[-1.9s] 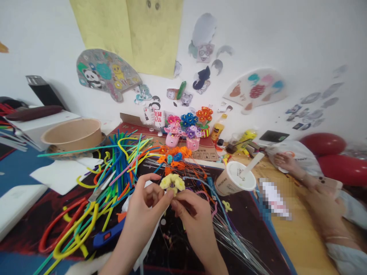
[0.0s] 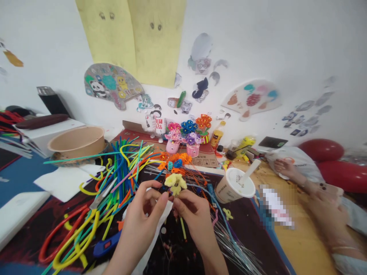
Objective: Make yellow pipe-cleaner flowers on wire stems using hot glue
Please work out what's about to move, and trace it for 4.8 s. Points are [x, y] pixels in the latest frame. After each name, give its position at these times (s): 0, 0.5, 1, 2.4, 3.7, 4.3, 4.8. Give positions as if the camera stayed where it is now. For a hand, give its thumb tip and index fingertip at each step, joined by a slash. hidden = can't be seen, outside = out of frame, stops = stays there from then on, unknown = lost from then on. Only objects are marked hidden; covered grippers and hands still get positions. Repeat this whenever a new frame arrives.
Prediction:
yellow pipe-cleaner flower on wire stem: [175, 185] [179, 166] [173, 173] [172, 172] [173, 160] [167, 152] [177, 142]
left hand: [167, 193]/[161, 189] [167, 193]/[167, 197] [172, 184]/[167, 186] [173, 181]/[168, 181] [168, 177]/[169, 176] [164, 170]/[165, 171] [156, 161]/[156, 161]
right hand: [172, 199]/[171, 209] [175, 178]/[173, 184] [168, 189]/[164, 189] [168, 188]/[163, 186] [167, 173]/[163, 182] [167, 168]/[169, 170] [180, 155]/[177, 161]

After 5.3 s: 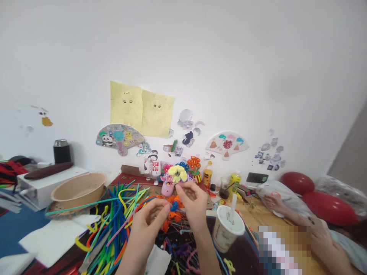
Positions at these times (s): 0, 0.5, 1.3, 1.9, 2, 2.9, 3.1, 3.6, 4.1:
yellow pipe-cleaner flower on wire stem: [177, 176] [184, 183] [169, 213] [162, 218] [162, 219] [180, 222] [178, 219] [184, 217] [188, 212]
left hand: [171, 206]/[169, 208] [174, 225]/[175, 225] [158, 219]/[157, 213] [158, 226]/[163, 223] [157, 225]/[162, 224] [169, 227]/[174, 221] [178, 227]/[184, 224] [162, 228]/[160, 237] [176, 236]/[175, 232]
right hand: [178, 187]/[177, 193] [189, 195]/[186, 198] [185, 216]/[179, 215] [181, 222]/[177, 219] [181, 224]/[177, 220] [197, 223]/[193, 224] [192, 226]/[188, 224] [194, 221]/[191, 226] [189, 225]/[188, 231]

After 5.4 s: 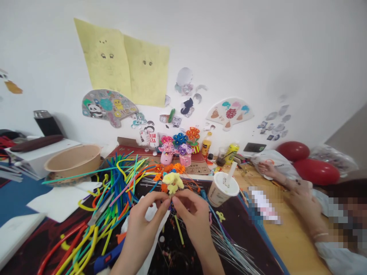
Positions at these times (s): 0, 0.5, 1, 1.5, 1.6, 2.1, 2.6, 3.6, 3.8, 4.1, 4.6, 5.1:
yellow pipe-cleaner flower on wire stem: [173, 184] [182, 180] [186, 177] [177, 181] [173, 183] [170, 188] [170, 189] [256, 189] [229, 185] [193, 182] [185, 180] [176, 183]
left hand: [170, 200]/[169, 206] [167, 206]/[163, 217] [178, 212]/[175, 223] [171, 200]/[172, 197] [171, 199]/[170, 198] [170, 201]/[168, 203] [171, 206]/[170, 207] unknown
right hand: [173, 199]/[171, 202] [181, 193]/[180, 198] [185, 189]/[183, 194] [181, 192]/[178, 197] [178, 195]/[175, 200] [175, 200]/[171, 204] [176, 201]/[173, 206] [246, 202]/[246, 208] [221, 201]/[220, 205] [191, 195]/[191, 199] [187, 194]/[186, 199] [182, 198]/[179, 201]

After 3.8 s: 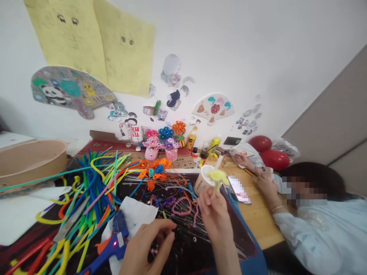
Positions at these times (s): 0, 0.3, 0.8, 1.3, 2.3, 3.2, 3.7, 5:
yellow pipe-cleaner flower on wire stem: [218, 180] [184, 179] [175, 178] [165, 182] [162, 193] [159, 190] [165, 192] [207, 222]
left hand: [172, 236]/[176, 230] [175, 209]/[173, 202] [172, 209]/[172, 218] [165, 206]/[163, 203] [153, 213]/[156, 218] [153, 212]/[157, 215] [156, 213]/[160, 216] outside/[83, 272]
right hand: [212, 195]/[210, 199] [182, 193]/[182, 197] [177, 192]/[176, 198] [172, 197]/[170, 200] [165, 209]/[160, 210] [159, 194]/[163, 207] [163, 196]/[164, 209] [206, 215]/[203, 210]

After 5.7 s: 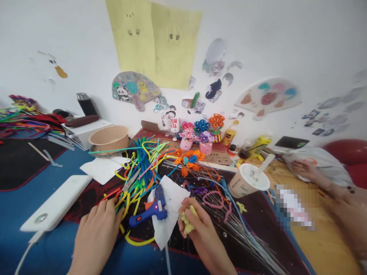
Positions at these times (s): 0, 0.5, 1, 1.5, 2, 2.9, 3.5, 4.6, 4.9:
yellow pipe-cleaner flower on wire stem: [189, 219] [208, 177] [204, 165] [210, 164] [209, 166] stops
red and yellow scissors: [119, 197] [122, 193] [143, 186] [173, 183] [175, 186] [173, 187] [172, 189] [178, 192] [178, 192]
left hand: [119, 209]/[115, 207] [120, 195]/[115, 202] [150, 194]/[140, 191] [183, 183]/[174, 182] [184, 185]/[177, 192] [178, 191]/[171, 202] [179, 192]/[175, 191] [187, 199]/[177, 204] [186, 197]/[175, 207]
right hand: [187, 209]/[183, 207] [208, 171]/[208, 167] [204, 161]/[206, 157] [211, 161]/[212, 155] [210, 162]/[211, 157] stops

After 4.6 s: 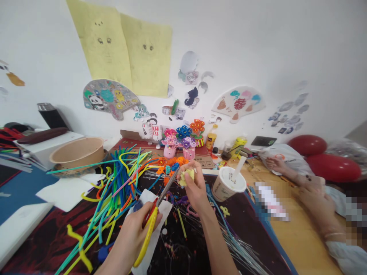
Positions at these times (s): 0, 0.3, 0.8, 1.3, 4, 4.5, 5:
red and yellow scissors: [154, 211] [153, 212] [152, 212] [157, 213] hidden [164, 217] [146, 208]
left hand: [166, 217]/[156, 224] [165, 215]/[154, 228] [160, 206]/[154, 233] [162, 213]/[161, 214] unknown

